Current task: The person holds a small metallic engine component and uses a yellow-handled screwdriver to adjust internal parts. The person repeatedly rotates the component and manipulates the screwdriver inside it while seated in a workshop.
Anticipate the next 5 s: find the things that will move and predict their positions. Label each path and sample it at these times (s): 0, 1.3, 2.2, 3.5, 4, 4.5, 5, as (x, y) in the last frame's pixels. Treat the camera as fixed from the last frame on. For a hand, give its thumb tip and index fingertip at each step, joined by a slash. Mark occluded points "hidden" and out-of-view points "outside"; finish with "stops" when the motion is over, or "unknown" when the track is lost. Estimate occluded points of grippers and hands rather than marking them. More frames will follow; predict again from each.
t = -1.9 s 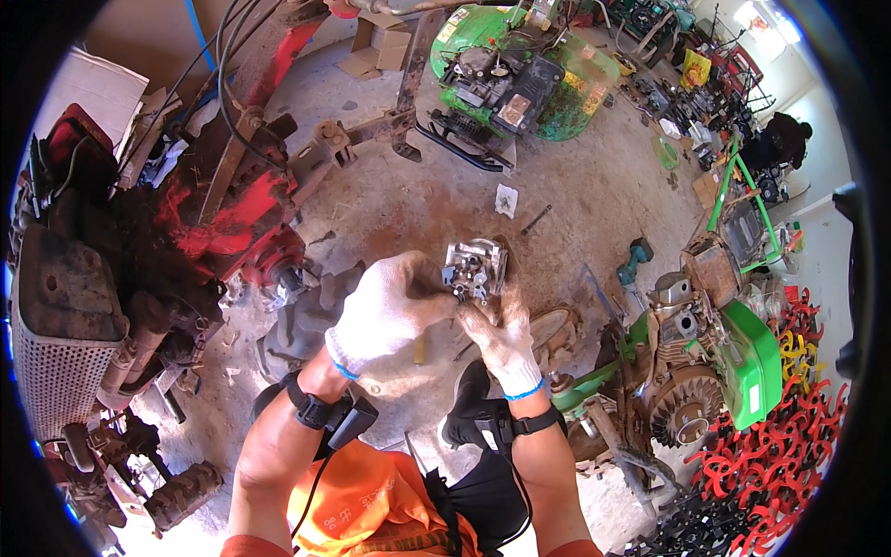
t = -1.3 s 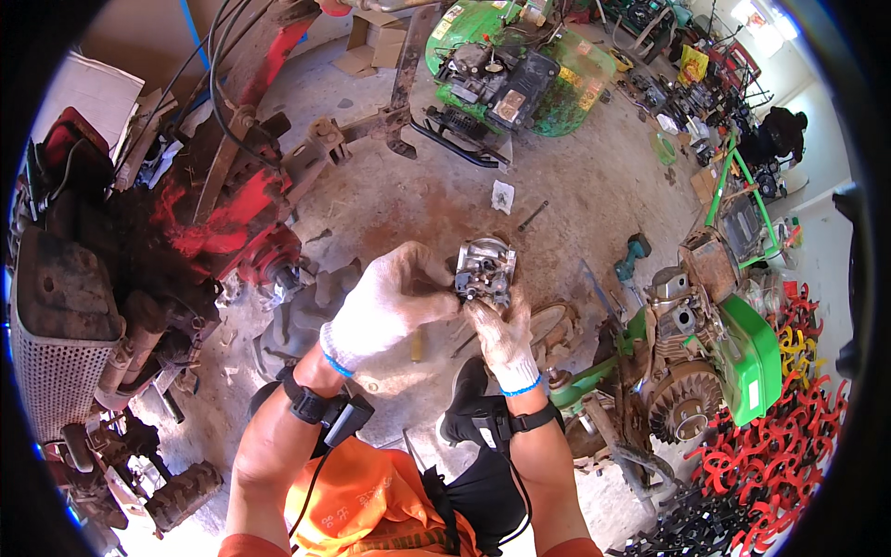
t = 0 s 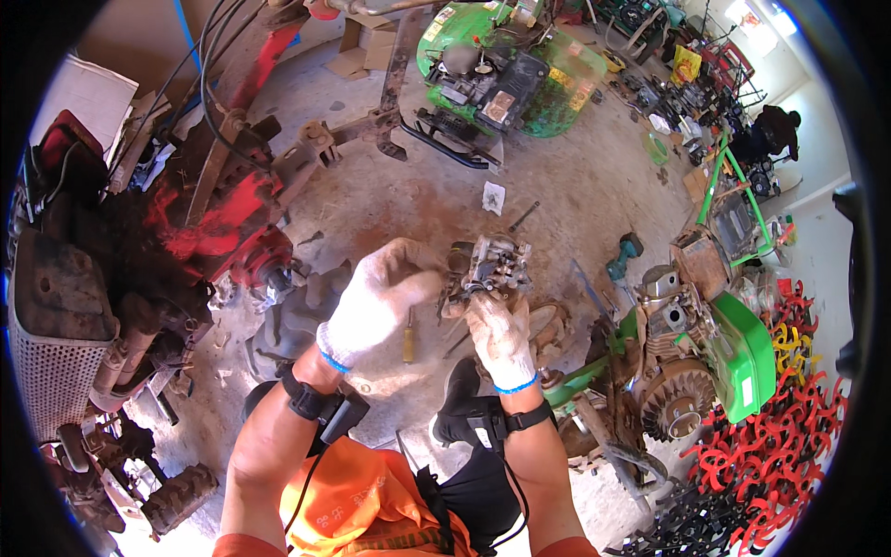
metal carburetor: (494, 269) (518, 273) (516, 261) (489, 269) (477, 271) (465, 272) (463, 273)
left hand: (439, 278)/(440, 267) (369, 394)/(355, 387) (416, 313)/(419, 305) (450, 290)/(449, 273) (447, 295)/(443, 281) (440, 302)/(437, 279) (437, 303)/(435, 278)
right hand: (473, 294)/(480, 258) (525, 302)/(501, 285) (504, 287)/(499, 241) (464, 299)/(482, 251) (446, 318)/(480, 240) (434, 320)/(477, 238) (438, 319)/(480, 238)

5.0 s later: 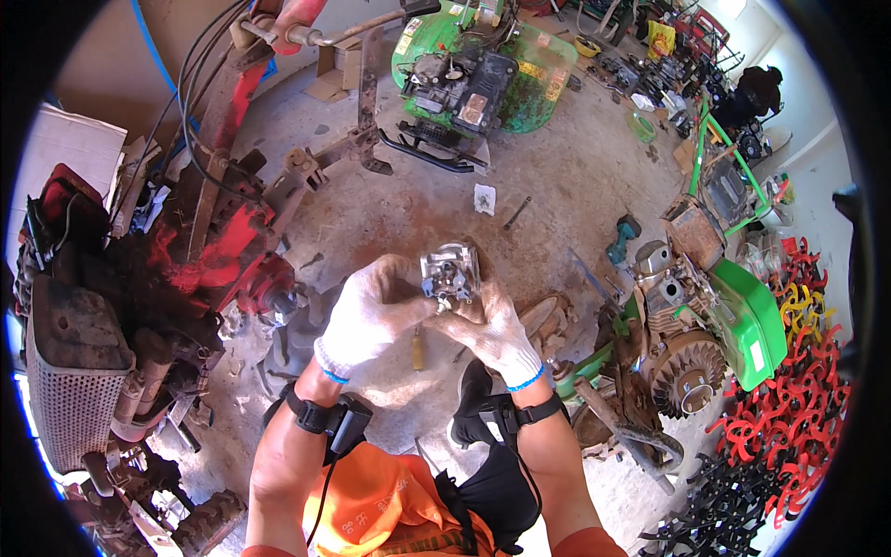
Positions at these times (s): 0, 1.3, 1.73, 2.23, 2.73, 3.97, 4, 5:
metal carburetor: (451, 274) (477, 265) (485, 263) (479, 260) (474, 258) (497, 254) (498, 254) (508, 252)
small round metal cover plate: hidden (453, 293) (460, 289) (454, 284) (451, 294) (429, 275) (430, 276) (461, 289)
left hand: (429, 306)/(425, 283) (440, 305)/(437, 285) (449, 309)/(442, 280) (439, 301)/(442, 276) (440, 301)/(437, 285) (425, 280)/(425, 262) (427, 281)/(427, 264) (456, 295)/(456, 288)
right hand: (432, 321)/(465, 239) (456, 305)/(459, 270) (463, 293)/(465, 259) (459, 298)/(463, 259) (474, 287)/(461, 256) (486, 274)/(474, 253) (487, 274)/(475, 252) (496, 267)/(480, 244)

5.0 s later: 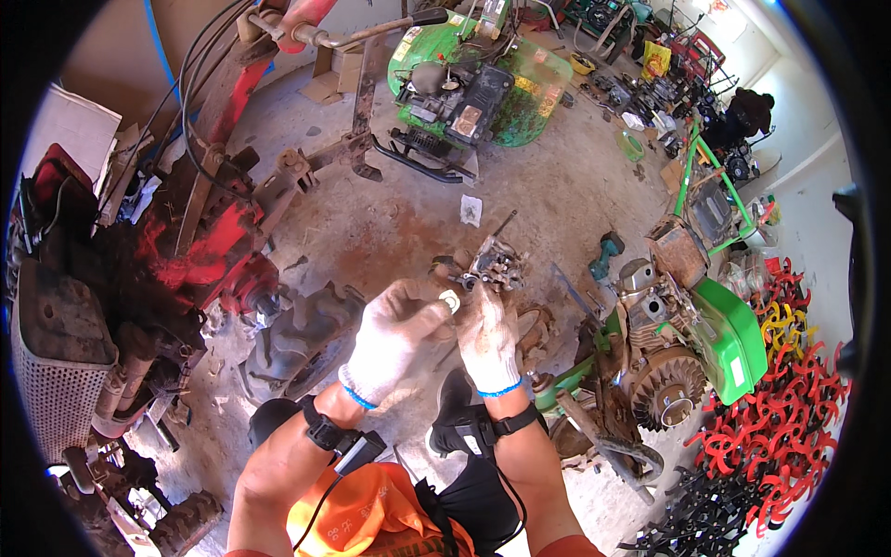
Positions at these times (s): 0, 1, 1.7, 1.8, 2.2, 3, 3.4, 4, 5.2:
metal carburetor: (496, 265) (492, 278) (491, 279) (493, 279) (485, 278) (473, 279) (448, 278) (434, 281) (445, 275)
left hand: (443, 305)/(443, 298) (450, 296)/(443, 276) (452, 305)/(450, 270) (451, 310)/(454, 279) (448, 311)/(451, 282) (437, 301)/(441, 287) (420, 301)/(422, 290) (412, 305)/(416, 284) (422, 301)/(423, 293)
right hand: (483, 279)/(467, 256) (457, 300)/(456, 285) (469, 297)/(458, 283) (466, 299)/(458, 287) (455, 304)/(484, 274) (440, 304)/(494, 255) (420, 318)/(479, 247) (416, 318)/(478, 246) (425, 315)/(483, 244)

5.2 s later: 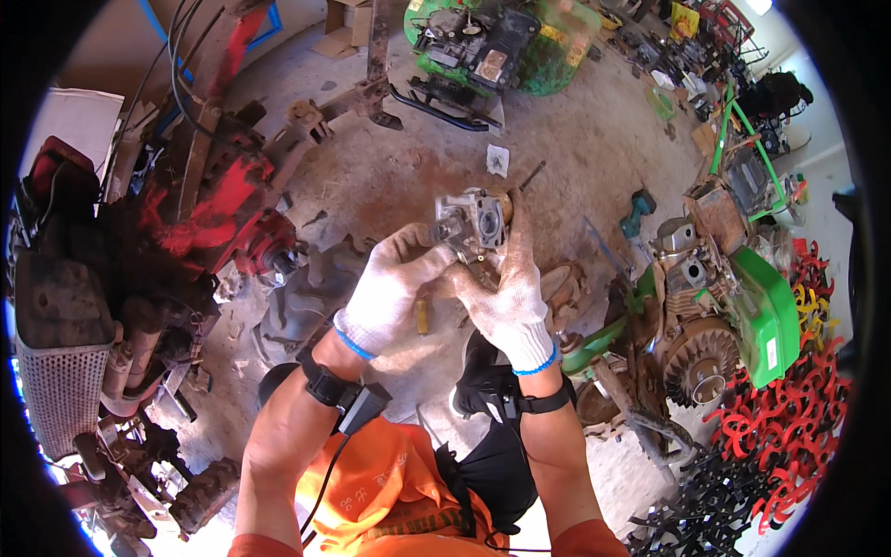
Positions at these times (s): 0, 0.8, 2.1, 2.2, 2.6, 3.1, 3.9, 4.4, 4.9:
metal carburetor: (472, 224) (499, 222) (522, 236) (523, 236) (515, 227) (512, 223) (512, 219) (486, 223) (481, 223)
small black valve lever: hidden hidden (470, 262) (468, 264) (466, 244) (480, 243) hidden hidden hidden
left hand: (446, 253)/(448, 243) (458, 253)/(463, 241) (473, 272)/(471, 253) (472, 273)/(471, 254) (469, 258)/(459, 230) (469, 267)/(460, 220) (419, 228)/(438, 233) (451, 273)/(451, 245) (446, 257)/(442, 245)
right hand: (450, 268)/(514, 190) (465, 260)/(510, 202) (494, 272)/(503, 232) (491, 274)/(502, 228) (486, 267)/(481, 244) (497, 247)/(474, 224) (502, 238)/(479, 213) (472, 256)/(460, 233) (474, 249)/(461, 233)

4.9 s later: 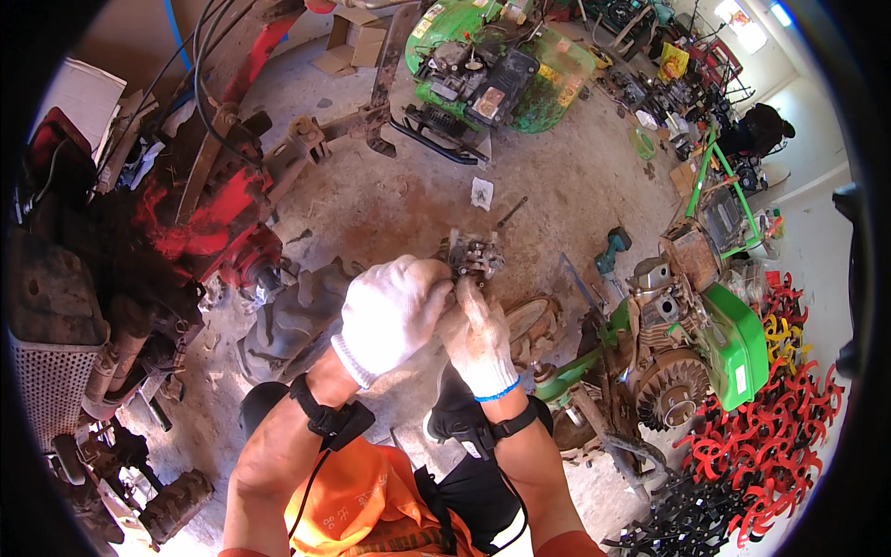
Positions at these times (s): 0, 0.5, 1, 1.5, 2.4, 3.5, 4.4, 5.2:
metal carburetor: (475, 258) (487, 256) (502, 257) (500, 265) (505, 272) (493, 277) (500, 253) (492, 261)
small black valve lever: hidden hidden (458, 282) (464, 304) (468, 320) (453, 319) (460, 299) (462, 286)
left hand: (442, 288)/(438, 276) (412, 266)/(415, 271) (429, 284)/(438, 280) (446, 297)/(451, 301) (457, 318)/(455, 326) (439, 321)/(440, 332) (439, 311)/(446, 305) (441, 305)/(444, 279)
right hand: (466, 282)/(454, 266) (486, 276)/(463, 254) (492, 282)/(479, 248) (473, 303)/(481, 262) (470, 318)/(475, 305) (475, 318)/(466, 264) (489, 279)/(470, 246) (471, 299)/(474, 270)

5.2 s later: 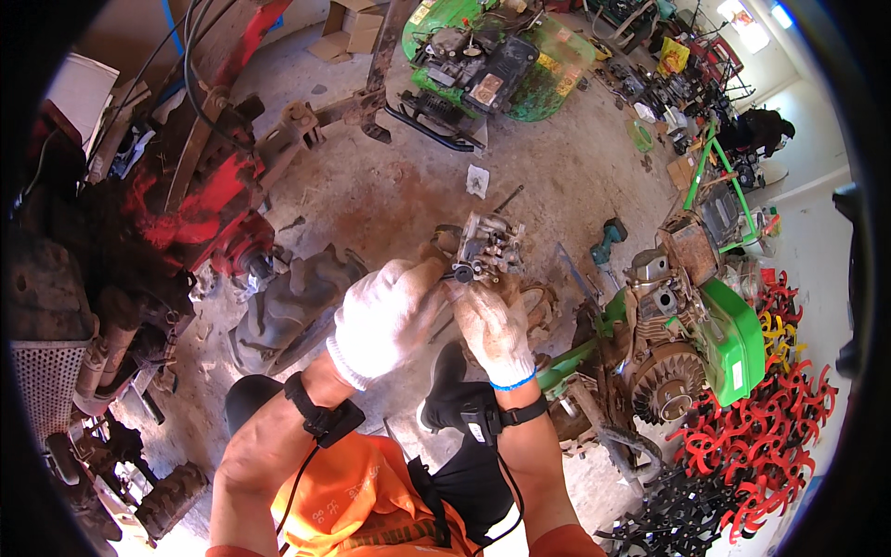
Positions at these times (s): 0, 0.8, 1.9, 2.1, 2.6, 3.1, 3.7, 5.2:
metal carburetor: (489, 249) (501, 245) (501, 283) (501, 283) (507, 251) (493, 244) (505, 238) (484, 236)
small black valve lever: (458, 274) (458, 290) (394, 317) (408, 321) (461, 303) (474, 264) hidden (453, 264)
left hand: (436, 293)/(439, 266) (441, 303)/(443, 299) (378, 327)/(381, 318) (391, 331)/(393, 321) (439, 317)/(439, 309) (439, 312)/(455, 281) (427, 299)/(434, 283) (424, 281)/(431, 262)
right hand: (467, 288)/(471, 258) (477, 280)/(468, 269) (505, 304)/(458, 277) (512, 302)/(465, 276) (478, 285)/(463, 263) (474, 282)/(484, 253) (492, 266)/(491, 241) (485, 265)/(460, 245)

